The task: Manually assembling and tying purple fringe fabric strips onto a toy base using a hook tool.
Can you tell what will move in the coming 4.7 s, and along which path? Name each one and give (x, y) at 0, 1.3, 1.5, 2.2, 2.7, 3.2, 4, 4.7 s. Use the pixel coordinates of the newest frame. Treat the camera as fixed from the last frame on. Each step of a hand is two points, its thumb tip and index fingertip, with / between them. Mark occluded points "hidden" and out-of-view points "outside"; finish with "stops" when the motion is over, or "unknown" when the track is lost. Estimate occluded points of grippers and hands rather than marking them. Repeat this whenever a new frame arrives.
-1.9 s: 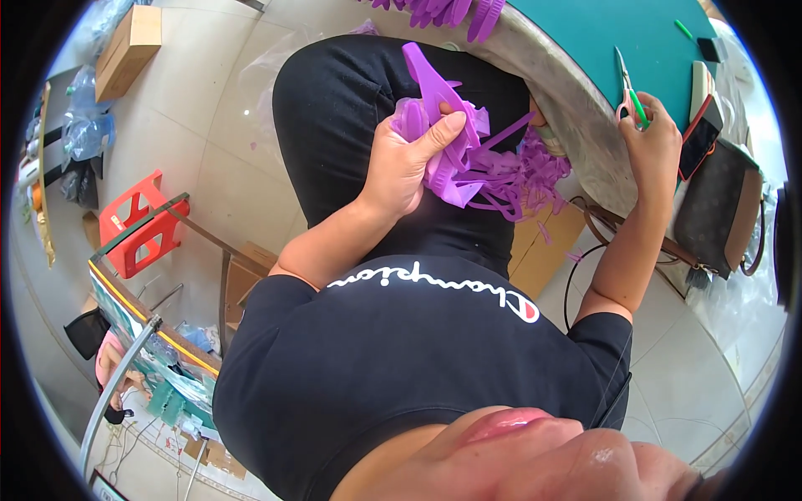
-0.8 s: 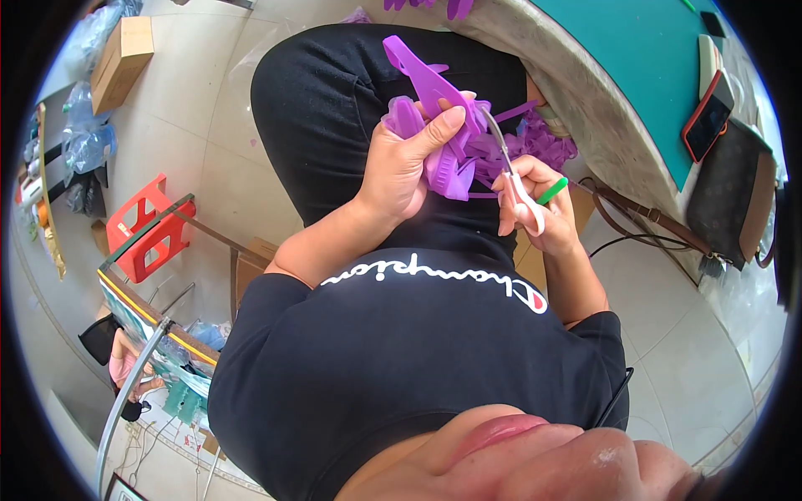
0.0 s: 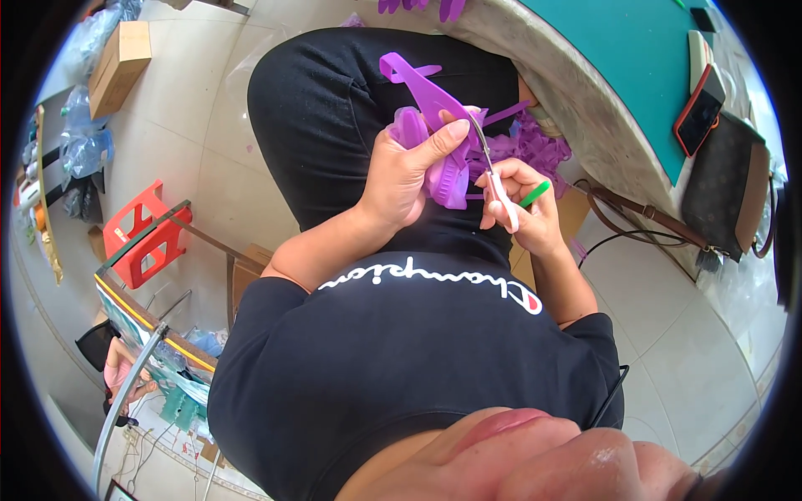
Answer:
pink-handled scissors: (493, 173) hidden hidden outside stops
green-handled hook tool: (533, 195) hidden hidden (555, 105) (545, 108) (544, 110) (537, 138) (567, 172)
bunch of purple strips: (439, 153) (460, 157) (467, 153) (466, 138) (465, 153) (414, 121) (412, 124) (420, 129)
left hand: (459, 123)/(465, 110) (499, 163)/(499, 128) (495, 177)/(496, 119) (465, 131)/(484, 109) (469, 140)/(481, 129) (448, 128)/(443, 103) (449, 131)/(444, 112) (450, 122)/(453, 122)

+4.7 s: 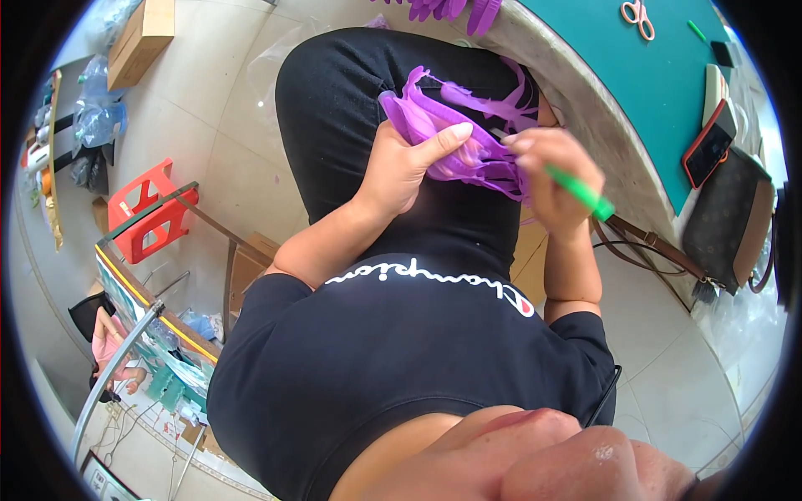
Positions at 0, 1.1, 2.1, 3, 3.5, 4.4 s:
green-handled hook tool: (571, 187) (632, 176) hidden (566, 136) (561, 156) (547, 201)
bunch of purple strips: (436, 133) (460, 146) (476, 185) (446, 124) (445, 132) (440, 124)
single purple strip: hidden (536, 172) outside hidden hidden hidden
left hand: (465, 129)/(468, 130) (466, 149)/(460, 137) (494, 206)/(500, 192) (470, 129)/(474, 96) (479, 149)/(469, 98) (466, 114)/(473, 116)
right hand: (529, 146)/(530, 137) (594, 173)/(611, 173) unknown

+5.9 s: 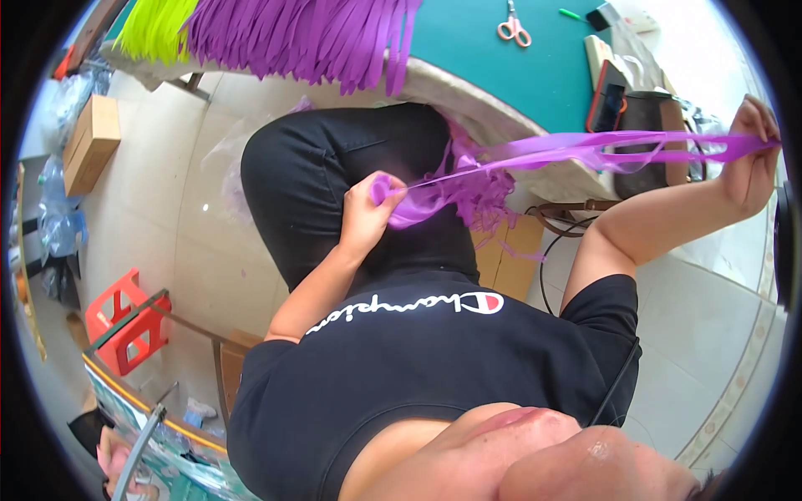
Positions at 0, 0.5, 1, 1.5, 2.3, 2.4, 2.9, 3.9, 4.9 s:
green-handled hook tool: hidden hidden (723, 45) outside (469, 185) (456, 193) (465, 170) (463, 231) (528, 181)
bunch of purple strips: (410, 203) (403, 214) (401, 219) (394, 200) (380, 179) (372, 176) (366, 175) (372, 181) (395, 190)
single purple strip: (614, 148) (729, 123) outside hidden hidden hidden hidden hidden hidden
left hand: (405, 191)/(401, 189) (393, 191)/(402, 199) (397, 192)/(414, 202) (369, 161)/(398, 175) (375, 171)/(384, 158) (367, 170)/(373, 155) (386, 177)/(383, 168) (384, 169)/(383, 161) (385, 175)/(382, 171)

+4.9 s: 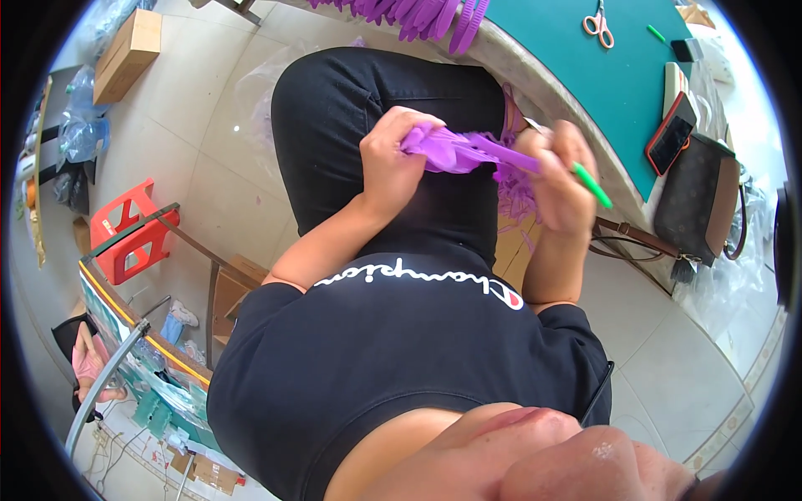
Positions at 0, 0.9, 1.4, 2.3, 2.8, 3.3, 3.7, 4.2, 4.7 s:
green-handled hook tool: (588, 182) hidden hidden (549, 152) (530, 152) (514, 178) (660, 131) (527, 153) (526, 160)
bunch of purple strips: (446, 149) (422, 155) (441, 172) (423, 127) (407, 130) (408, 128) (435, 153) (412, 135) (410, 135)
single purple strip: (508, 157) (723, 220) hidden hidden hidden hidden hidden hidden hidden
left hand: (439, 131)/(437, 125) (414, 119)/(436, 132) (448, 148)/(463, 168) (440, 128)/(445, 105) (435, 131)/(433, 110) (439, 134)/(434, 109) (456, 172)/(444, 131) (444, 144)/(428, 111) (443, 148)/(426, 111)

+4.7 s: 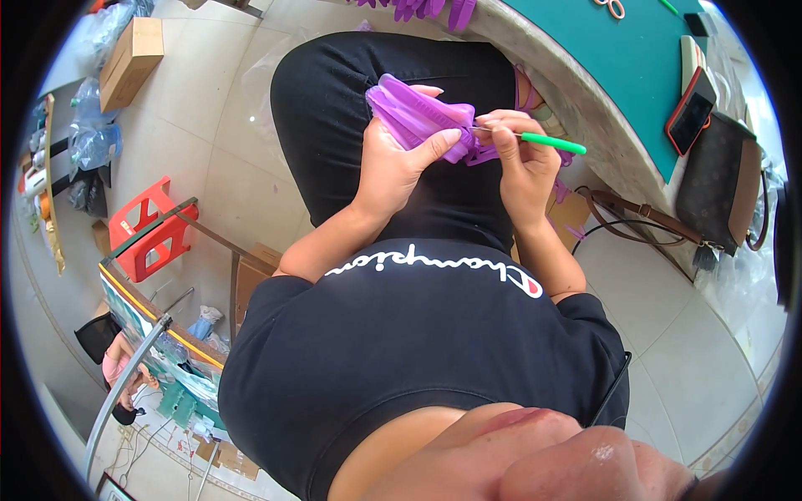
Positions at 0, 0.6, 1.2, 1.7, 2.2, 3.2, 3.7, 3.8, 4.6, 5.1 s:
green-handled hook tool: (546, 142) (538, 150) (709, 106) (561, 165) (512, 188) (740, 272) (722, 226) (716, 213) (588, 68) (568, 138)
bunch of purple strips: (421, 119) (419, 119) (467, 176) (426, 116) (422, 115) (419, 116) (472, 163) (478, 174) (433, 108) (442, 113)
left hand: (457, 132)/(436, 93) (452, 131)/(433, 92) (465, 218)/(467, 196) (444, 109)/(446, 107) (446, 108)/(447, 107) (430, 111)/(428, 103) (477, 198)/(503, 160) (481, 202)/(511, 172) (475, 143)/(424, 42) (460, 129)/(473, 105)
right hand: (491, 133)/(486, 126) (489, 136)/(487, 130) (676, 55)/(669, 46) (505, 122)/(507, 115) (471, 143)/(473, 133) (772, 238)/(768, 232) unknown

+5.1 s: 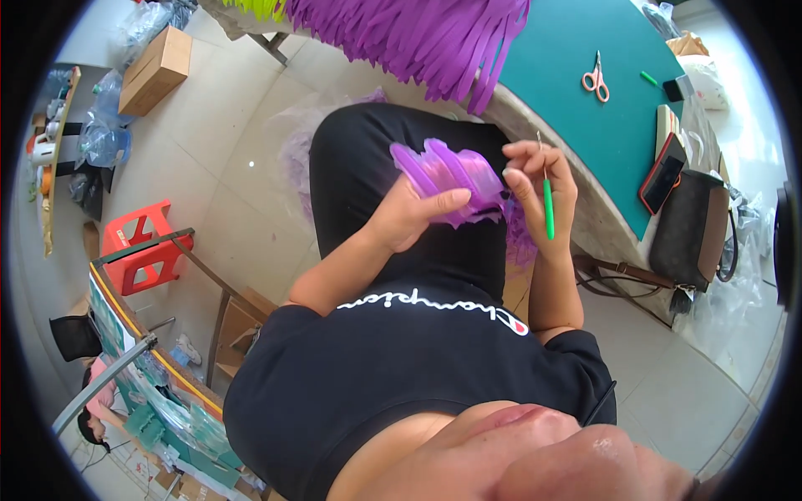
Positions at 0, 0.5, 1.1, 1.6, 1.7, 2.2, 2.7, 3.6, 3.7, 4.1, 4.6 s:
green-handled hook tool: (548, 202) outside hidden hidden hidden hidden hidden (580, 195) (576, 194) (564, 189) (578, 227)
bunch of purple strips: (451, 180) (448, 174) (427, 169) (430, 172) (429, 171) (428, 166) (431, 168) (466, 154) (468, 152) (464, 148) (461, 149)
left hand: (464, 194)/(474, 175) (464, 190)/(469, 180) (440, 189)/(446, 182) (443, 190)/(450, 183) (443, 189)/(450, 182) (441, 186)/(446, 180) (447, 183)/(453, 180) (488, 140)/(494, 143) (490, 142)/(497, 144) (485, 140)/(492, 141) (473, 135)/(483, 139)
right hand: (509, 173)/(530, 174) outside outside outside outside outside outside (535, 172)/(561, 173) (529, 174)/(556, 175) (515, 170)/(544, 172) (557, 199)/(584, 206)

